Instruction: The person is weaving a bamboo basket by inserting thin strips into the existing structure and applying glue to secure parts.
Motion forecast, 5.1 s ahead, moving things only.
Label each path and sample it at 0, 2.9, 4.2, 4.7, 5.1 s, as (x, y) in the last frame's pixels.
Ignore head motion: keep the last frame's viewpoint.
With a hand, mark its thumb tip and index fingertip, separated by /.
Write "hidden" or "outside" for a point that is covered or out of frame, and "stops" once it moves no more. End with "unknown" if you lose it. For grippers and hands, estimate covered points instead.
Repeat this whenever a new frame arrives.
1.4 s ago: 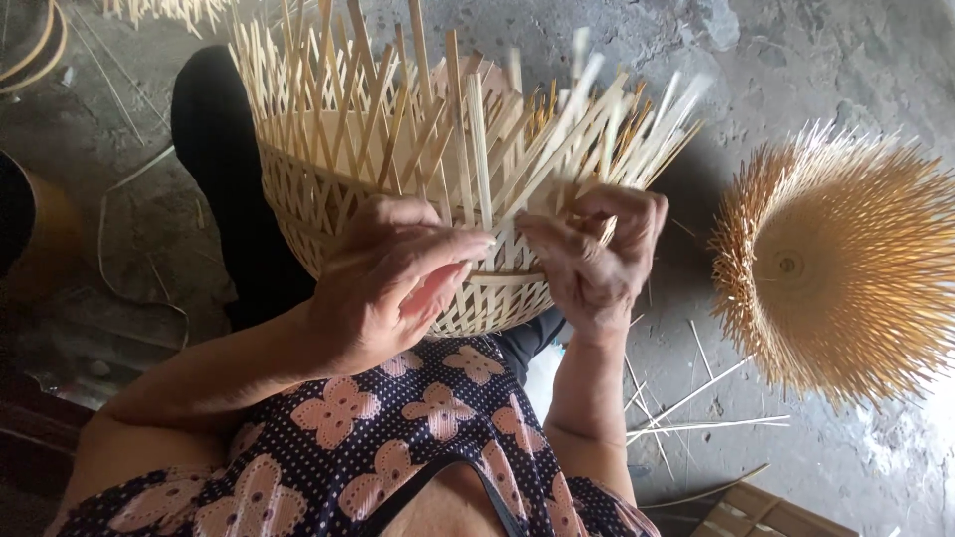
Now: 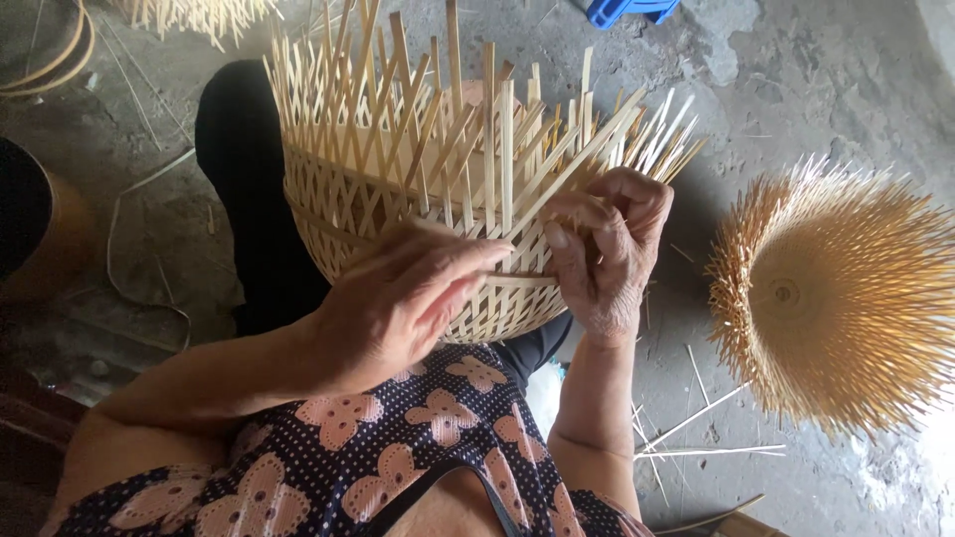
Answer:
open-weave bamboo basket: (463, 209) hidden (405, 210) stops
long thin bamboo strip: hidden (702, 394) (577, 254) (574, 253) (566, 277)
right hand: (545, 217)/(556, 201) (735, 383)/(751, 376) (590, 260)/(599, 262) (568, 262)/(576, 255) (577, 278)/(582, 278)

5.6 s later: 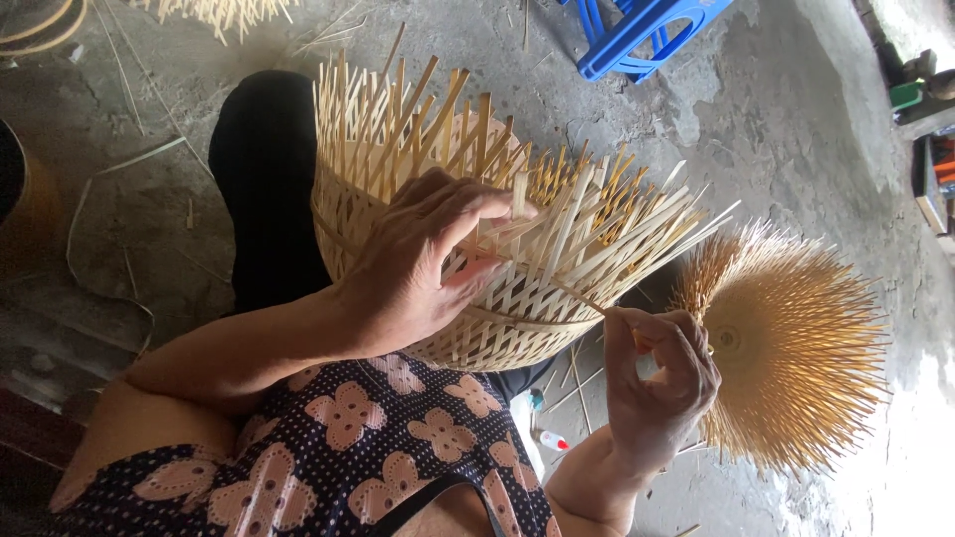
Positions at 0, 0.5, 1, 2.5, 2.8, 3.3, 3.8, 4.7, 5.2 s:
open-weave bamboo basket: (489, 234) (491, 232) (492, 234) hidden (486, 206) (463, 221) (444, 246) (418, 234) (424, 233)
long thin bamboo strip: (603, 310) (620, 299) (677, 286) hidden (663, 273) (646, 302) (632, 323) (615, 261) (653, 281)
small glue bottle with red nozzle: (552, 442) (552, 442) (552, 442) (552, 442) (571, 402) (556, 437) (718, 397) (598, 311) (596, 325)
right hand: (610, 315)/(618, 317) (590, 299)/(601, 299) (591, 301)/(601, 311) (630, 438)/(647, 439) (562, 394)/(594, 411) (585, 371)/(590, 385) (701, 373)/(739, 373) (547, 310)/(589, 283) (546, 320)/(590, 292)

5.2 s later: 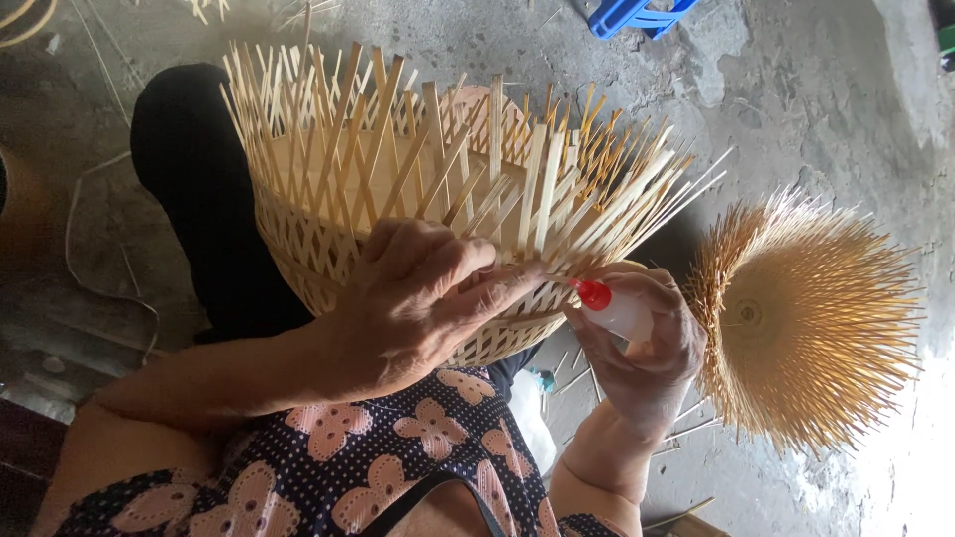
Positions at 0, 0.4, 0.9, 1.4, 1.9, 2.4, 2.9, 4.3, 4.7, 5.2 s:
open-weave bamboo basket: (440, 221) (442, 218) (442, 218) (439, 218) (436, 220) (438, 221) (441, 220) (453, 223) (542, 213) (549, 185)
long thin bamboo strip: (681, 266) (714, 282) hidden hidden hidden hidden hidden (649, 288) (706, 255) (726, 245)
small glue bottle with red nozzle: (616, 309) (618, 306) (603, 300) (606, 306) (545, 309) (545, 319) (539, 307) (730, 274) (701, 345) (591, 391)
left hand: (500, 304)/(531, 272) (503, 300)/(531, 265) (504, 305)/(530, 263) (506, 305)/(530, 260) (502, 289)/(518, 253) (500, 290)/(517, 250) (506, 289)/(521, 248) (515, 287)/(522, 253) (487, 284)/(512, 250) (496, 242)/(513, 201)
right hand: (566, 306)/(612, 277) (566, 316)/(622, 272) (568, 312)/(598, 269) (578, 322)/(607, 285) (554, 318)/(574, 278) (572, 320)/(596, 274) (556, 316)/(570, 269) (695, 325)/(741, 275) (668, 347)/(690, 351) (573, 386)/(595, 396)

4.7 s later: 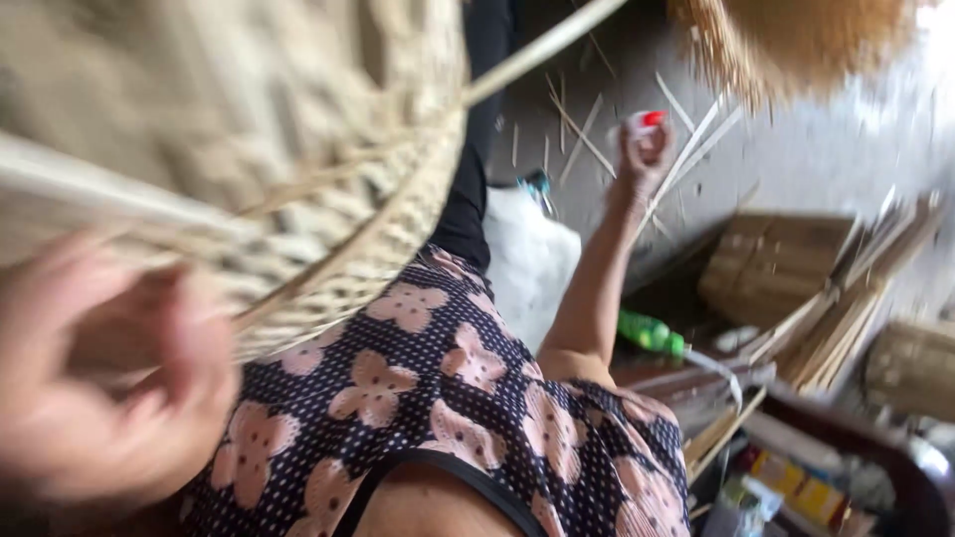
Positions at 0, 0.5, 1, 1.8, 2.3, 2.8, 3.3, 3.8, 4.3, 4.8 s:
open-weave bamboo basket: (224, 157) (220, 86) (20, 252) (94, 284) (75, 303) (97, 274) (104, 276) (88, 272) (114, 254) (87, 269)
long thin bamboo strip: (540, 49) outside (403, 184) (428, 233) (415, 232) (401, 231) (431, 210) (455, 194) (562, 216) (588, 239)
small glue bottle with red nozzle: (642, 131) (571, 210) (414, 439) hidden hidden hidden hidden hidden hidden hidden
left hand: (237, 309)/(187, 277) (222, 228)/(142, 180) (214, 253)/(43, 272) (163, 240)/outside (160, 259)/outside (192, 284)/(127, 303) (219, 225)/(118, 170) (261, 254)/(223, 238) (289, 251)/(265, 234) (288, 262)/(248, 254)
right hand: (626, 127)/(654, 115) (559, 205)/(585, 202) (628, 88)/(632, 83) (240, 246)/(219, 216) (241, 242)/(187, 228) (222, 173)/(216, 170) (281, 222)/(269, 210) (488, 182)/(483, 195) (369, 177)/(366, 161) (335, 216)/(322, 167)

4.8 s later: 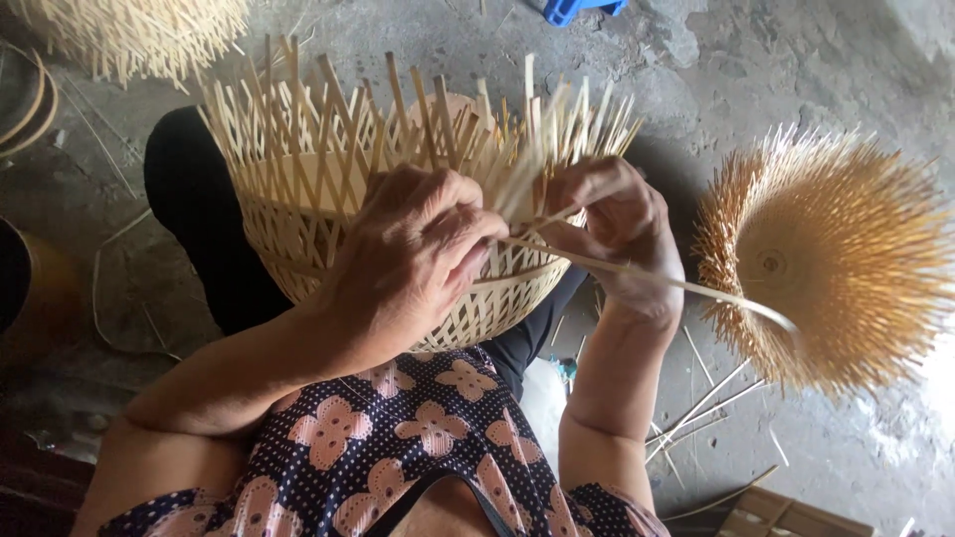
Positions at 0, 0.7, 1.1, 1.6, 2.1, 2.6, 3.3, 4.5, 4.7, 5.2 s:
long thin bamboo strip: (679, 285) (677, 302) (655, 348) (667, 332) (651, 230) (626, 174) (509, 227) (522, 218) stops
left hand: (490, 253)/(489, 232) (488, 251)/(486, 233) (487, 251)/(483, 235) (498, 254)/(482, 236) (478, 239)/(483, 221) (490, 221)/(477, 199) (456, 211)/(462, 190) (510, 214)/(496, 208) (515, 198)/(508, 168) (506, 200)/(519, 150)
right hand: (535, 233)/(550, 204) (503, 227)/(510, 198) (495, 235)/(507, 196) (502, 242)/(516, 211) (497, 266)/(513, 238) (528, 219)/(543, 214) (529, 223)/(540, 223) stops

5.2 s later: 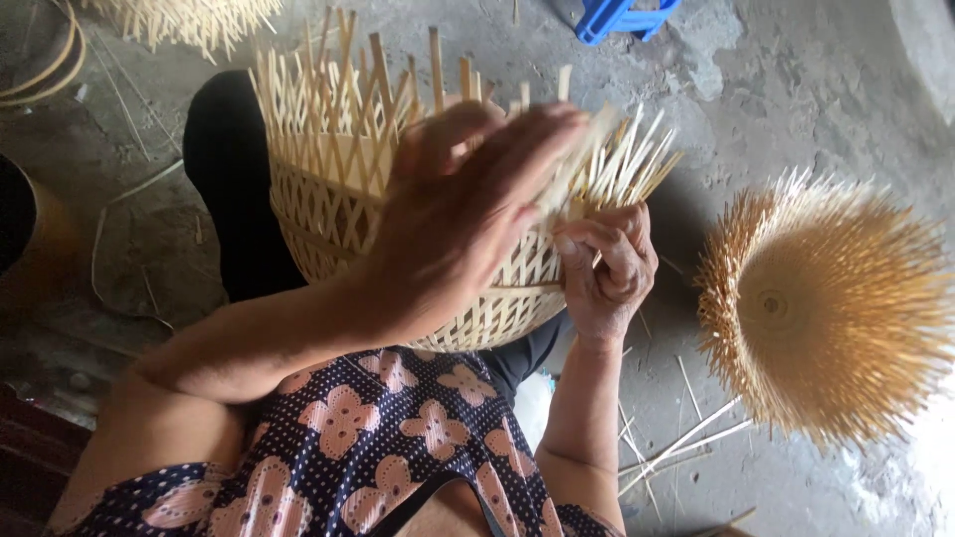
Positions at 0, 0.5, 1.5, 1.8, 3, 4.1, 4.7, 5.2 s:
open-weave bamboo basket: (448, 209) (457, 217) (455, 215) (452, 216) (440, 214) (440, 219) (438, 218) (431, 219)
long thin bamboo strip: (549, 228) (627, 251) (654, 246) (680, 286) (674, 326) (673, 331) (612, 394) (642, 350)
left hand: (541, 206)/(565, 158) (367, 183)/(366, 154) (418, 215)/(420, 198) (490, 251)/(485, 229) (493, 254)/(482, 233) (494, 249)/(484, 231) (501, 261)/(479, 246) (487, 233)/(490, 214)
right hand: (554, 229)/(566, 229) (644, 286)/(637, 280) (629, 262)/(636, 227) (588, 256)/(597, 242) (541, 240)/(560, 215) (505, 246)/(530, 216) (503, 249)/(516, 213) (510, 252)/(526, 252)

